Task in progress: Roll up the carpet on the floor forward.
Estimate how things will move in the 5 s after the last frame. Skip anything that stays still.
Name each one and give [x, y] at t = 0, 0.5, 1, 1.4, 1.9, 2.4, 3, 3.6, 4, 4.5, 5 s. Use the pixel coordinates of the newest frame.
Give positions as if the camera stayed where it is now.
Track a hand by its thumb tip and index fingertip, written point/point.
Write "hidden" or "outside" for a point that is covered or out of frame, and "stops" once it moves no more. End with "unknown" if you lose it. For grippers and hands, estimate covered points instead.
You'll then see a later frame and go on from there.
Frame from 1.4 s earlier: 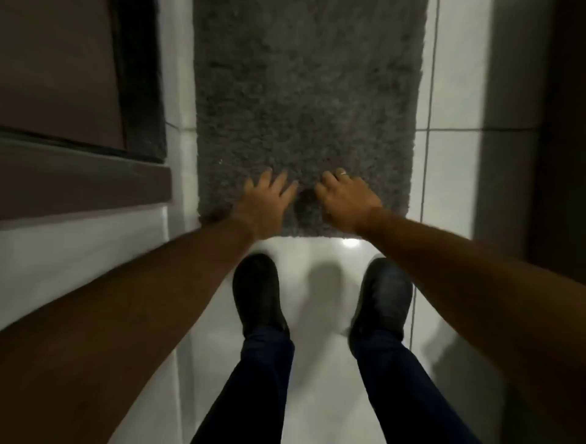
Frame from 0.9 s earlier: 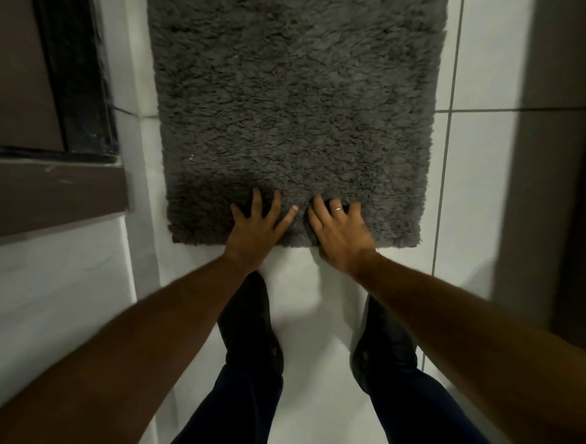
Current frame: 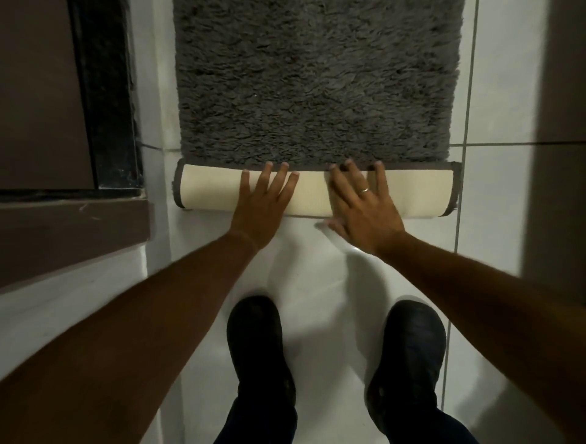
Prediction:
gray shaggy carpet with cream backing: [317, 114] [317, 118] [315, 119] [317, 113] [319, 109] [320, 92] [319, 131] [320, 118] [322, 108] [324, 150] [320, 179]
left hand: [275, 209]/[290, 172] [284, 232]/[296, 208] [289, 237]/[286, 189] [265, 207]/[284, 171] [262, 194]/[249, 173] [236, 193]/[253, 153] [233, 218]/[232, 187] [256, 197]/[239, 127] [264, 190]/[243, 121] [237, 199]/[245, 150] [234, 190]/[235, 147]
right hand: [331, 217]/[337, 175] [351, 233]/[342, 209] [353, 206]/[358, 169] [376, 212]/[364, 172] [377, 200]/[390, 167] [393, 199]/[391, 147] [394, 222]/[393, 176] [380, 195]/[402, 130] [378, 156]/[399, 102] [397, 204]/[387, 153] [381, 202]/[389, 151]

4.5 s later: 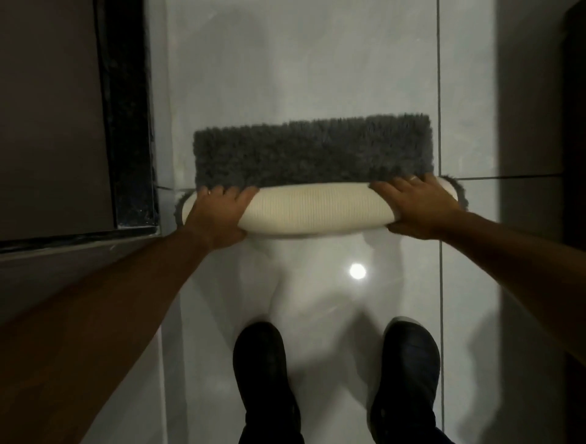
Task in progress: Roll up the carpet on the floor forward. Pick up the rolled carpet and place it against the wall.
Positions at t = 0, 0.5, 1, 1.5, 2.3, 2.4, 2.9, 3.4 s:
gray shaggy carpet with cream backing: [319, 188] [317, 213] [322, 196] [319, 214] hidden hidden hidden hidden
left hand: [243, 232]/[249, 189] [240, 224]/[241, 187] [309, 190]/[289, 158] [306, 232]/[292, 192] unknown
right hand: [385, 233]/[373, 189] [371, 232]/[375, 188] [355, 183]/[362, 156] [305, 235]/[295, 186] unknown

